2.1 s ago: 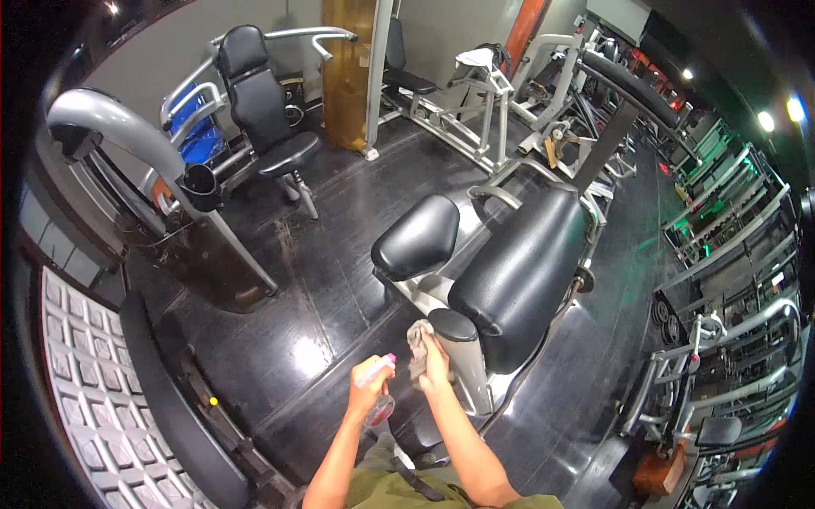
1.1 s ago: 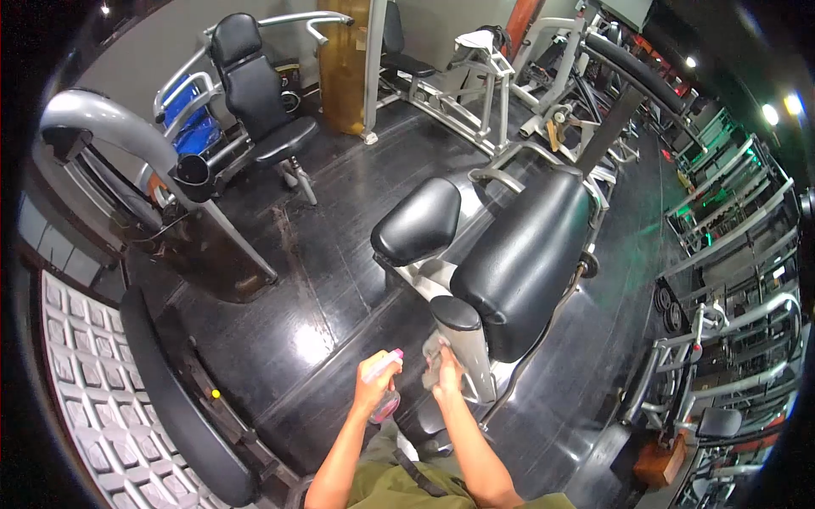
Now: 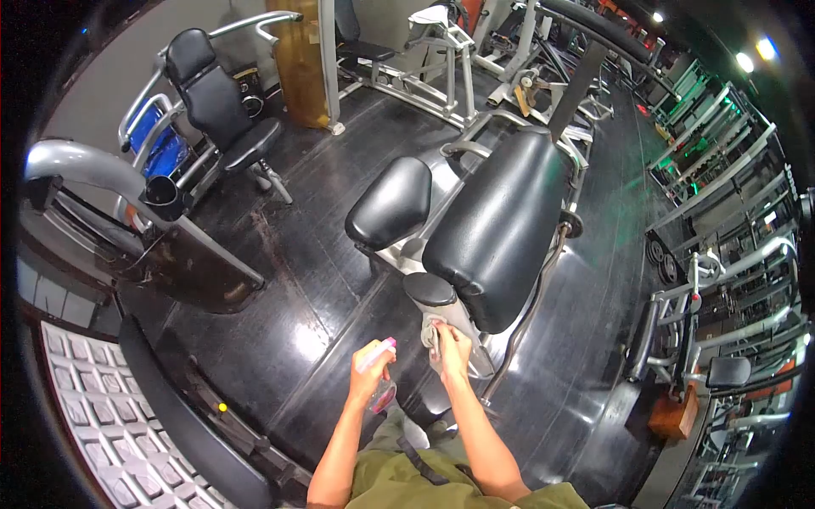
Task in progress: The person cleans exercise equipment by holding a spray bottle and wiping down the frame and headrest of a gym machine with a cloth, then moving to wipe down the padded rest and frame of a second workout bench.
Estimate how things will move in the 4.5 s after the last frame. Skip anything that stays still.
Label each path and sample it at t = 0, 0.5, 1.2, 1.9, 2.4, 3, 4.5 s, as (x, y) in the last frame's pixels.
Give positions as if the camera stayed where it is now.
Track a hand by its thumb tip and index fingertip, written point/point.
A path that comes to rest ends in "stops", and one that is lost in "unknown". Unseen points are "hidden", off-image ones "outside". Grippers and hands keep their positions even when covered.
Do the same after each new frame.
clear spray bottle with pink nozzle: (382, 378) (390, 377) (398, 373) (429, 349) (434, 349) (424, 345) (415, 331)
gray cleaning cloth: (433, 341) (446, 340) (470, 338) (478, 339) (483, 340) (466, 353) (436, 349)
left hand: (390, 352)/(393, 357) (399, 352)/(401, 356) (409, 348)/(412, 349) (449, 324)/(452, 323) (449, 322)/(451, 327) (443, 321)/(446, 323) (431, 318)/(436, 317)
right hand: (438, 323)/(433, 330) (452, 325)/(454, 333) (473, 331)/(481, 322) (474, 341)/(479, 331) (480, 338)/(484, 326) (469, 347)/(476, 340) (459, 345)/(457, 349)

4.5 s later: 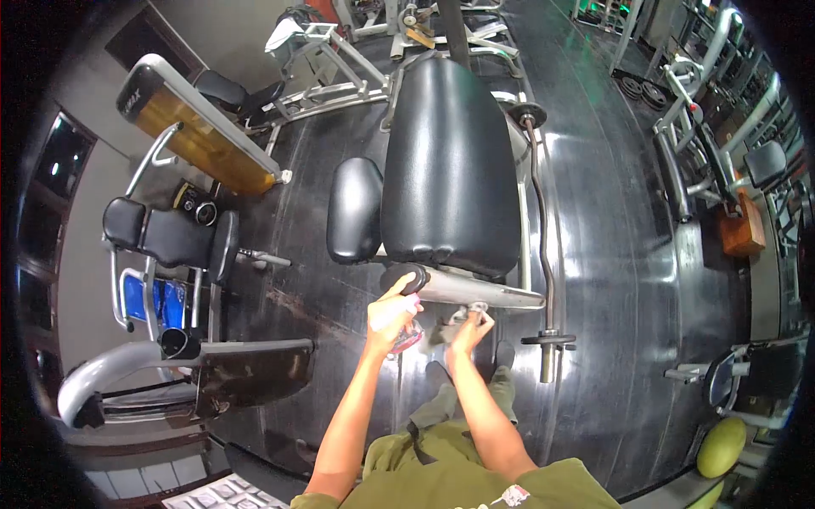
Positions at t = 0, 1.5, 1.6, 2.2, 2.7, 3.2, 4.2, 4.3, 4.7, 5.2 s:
clear spray bottle with pink nozzle: (406, 330) (419, 334) (422, 335) (445, 347) (445, 326) (440, 343) (481, 334) (483, 334) (472, 340) (467, 344)
gray cleaning cloth: (456, 323) (481, 318) (493, 307) (495, 305) (477, 317) (465, 324) (509, 309) (511, 317) (477, 320) (485, 328)
left hand: (413, 309)/(418, 304) (421, 319)/(423, 311) (423, 319)/(424, 314) (459, 336)/(459, 338) (461, 319)/(459, 321) (452, 330)/(451, 332) (489, 322)/(490, 324) (491, 322)/(491, 323) (480, 330)/(479, 331) (474, 333)/(474, 335)
right hand: (475, 307)/(477, 311) (495, 302)/(497, 306) (493, 302)/(499, 301) (498, 308)/(504, 297) (483, 311)/(492, 309) (480, 311)/(476, 308) (522, 301)/(527, 298) (526, 303)/(529, 302) (506, 310)/(507, 311) (517, 309)/(518, 309)

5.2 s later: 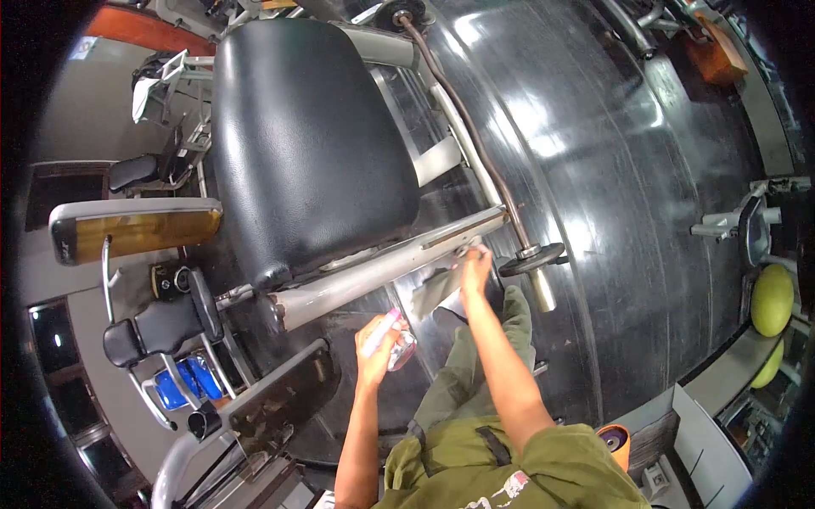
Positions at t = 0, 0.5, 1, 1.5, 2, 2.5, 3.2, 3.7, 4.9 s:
clear spray bottle with pink nozzle: (395, 341) (425, 319) (440, 299) (437, 300) (454, 290) (461, 319) (530, 477) (662, 463) (622, 198)
gray cleaning cloth: (439, 285) (482, 245) (457, 262) (491, 237) (499, 233) (497, 250) (519, 391) (662, 408) (569, 66)
left hand: (397, 324)/(401, 324) (431, 303)/(434, 301) (447, 284)/(448, 283) (446, 288)/(448, 286) (464, 277)/(466, 279) (459, 297)/(463, 300) (509, 477)/(511, 468) (647, 474)/(643, 464) (576, 192)/(584, 194)
right hand: (469, 246)/(472, 244) (487, 230)/(489, 231) (475, 239)/(477, 239) (502, 224)/(505, 228) (494, 229)/(500, 230) (485, 247)/(483, 219) (506, 389)/(482, 384) (653, 413)/(626, 419) (540, 66)/(522, 77)

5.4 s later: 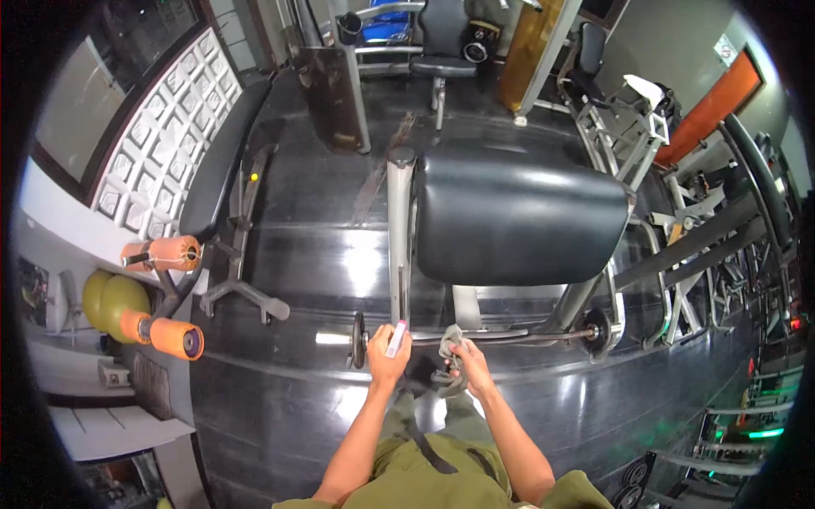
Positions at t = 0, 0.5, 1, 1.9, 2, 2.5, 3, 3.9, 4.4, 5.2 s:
clear spray bottle with pink nozzle: (395, 345) (414, 329) (415, 318) (384, 329) (383, 328) (381, 333) (383, 339) stops
gray cleaning cloth: (450, 359) (484, 340) (486, 341) (411, 295) (412, 290) (413, 289) (416, 295) (414, 315) (409, 322) (413, 300)
left hand: (406, 332)/(398, 340) (425, 310)/(417, 318) (424, 305)/(415, 313) (390, 313)/(389, 315) (389, 311)/(389, 314) (384, 316)/(385, 319) (387, 322)/(388, 327) stops
right hand: (452, 345)/(451, 341) (482, 330)/(481, 325) (485, 332)/(483, 329) (417, 282)/(420, 274) (416, 273)/(418, 271) (416, 272)/(417, 267) (416, 278)/(416, 274) (413, 313)/(416, 309) (408, 325)/(414, 324) (413, 295)/(412, 291)

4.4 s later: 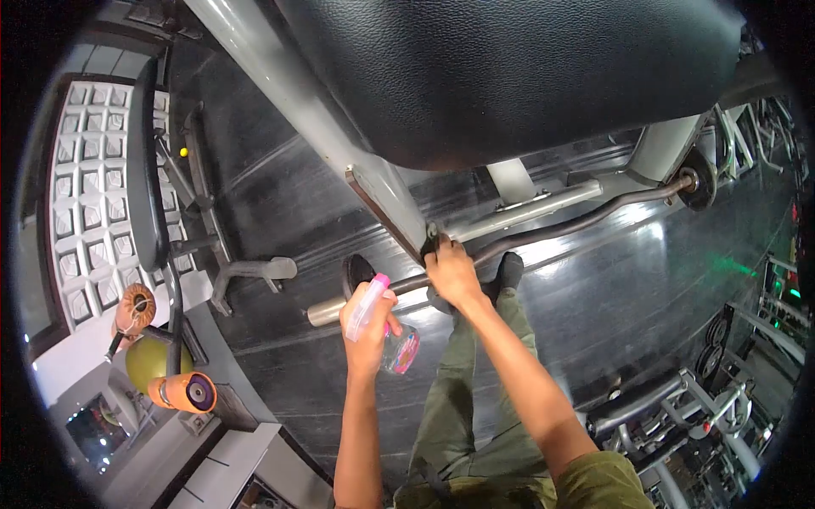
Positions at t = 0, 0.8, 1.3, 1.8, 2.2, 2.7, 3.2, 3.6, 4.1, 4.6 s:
clear spray bottle with pink nozzle: (390, 331) (394, 327) (396, 331) (390, 360) (382, 494) hidden hidden (77, 93) hidden (70, 97)
gray cleaning cloth: (432, 243) (423, 204) (423, 211) (448, 245) (632, 392) hidden hidden hidden hidden hidden
left hand: (388, 292)/(392, 300) (395, 288)/(398, 295) (394, 295)/(396, 298) (387, 314)/(389, 320) (305, 436)/(341, 427) unknown
right hand: (431, 251)/(441, 240) (420, 197)/(416, 189) (426, 207)/(423, 195) (450, 249)/(454, 214) (666, 367)/(648, 265) unknown

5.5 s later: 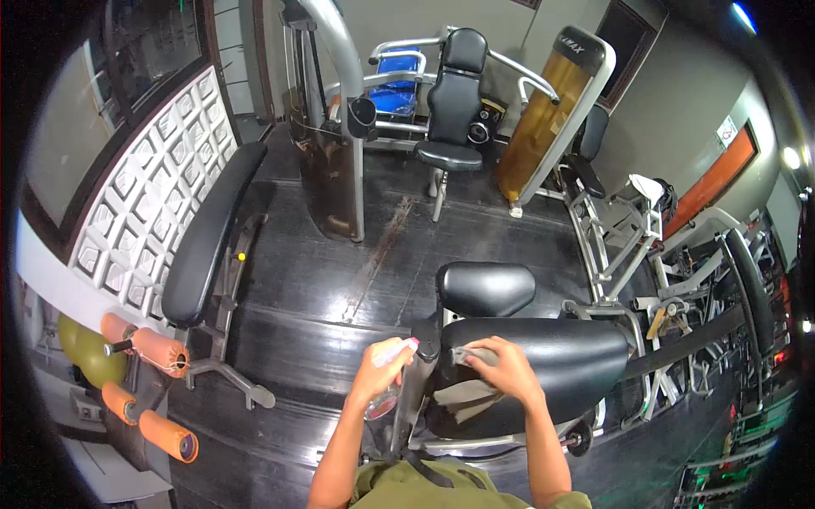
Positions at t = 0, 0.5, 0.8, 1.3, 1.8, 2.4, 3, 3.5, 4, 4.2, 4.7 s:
clear spray bottle with pink nozzle: (386, 386) (421, 381) (425, 388) (433, 390) (424, 390) (424, 386) (422, 389) (422, 393) stops
gray cleaning cloth: (467, 384) (522, 388) (493, 374) (498, 365) (498, 353) (503, 354) (526, 371) (520, 381) (507, 401) (485, 395) (471, 410)
left hand: (413, 345)/(411, 360) (456, 334)/(446, 356) (452, 348)/(450, 351) (458, 361)/(460, 365) (454, 363)/(452, 368) (450, 364)/(451, 368) (448, 364)/(448, 368) (440, 367)/(441, 374) stops
right hand: (470, 360)/(468, 348) (520, 359)/(521, 345) (471, 330)/(471, 322) (466, 318)/(466, 312) (470, 315)/(468, 310) (482, 325)/(482, 317) (469, 362)/(473, 349) (454, 362)/(456, 351) (457, 390)/(464, 378) (480, 396)/(486, 387) (463, 409)/(470, 401)

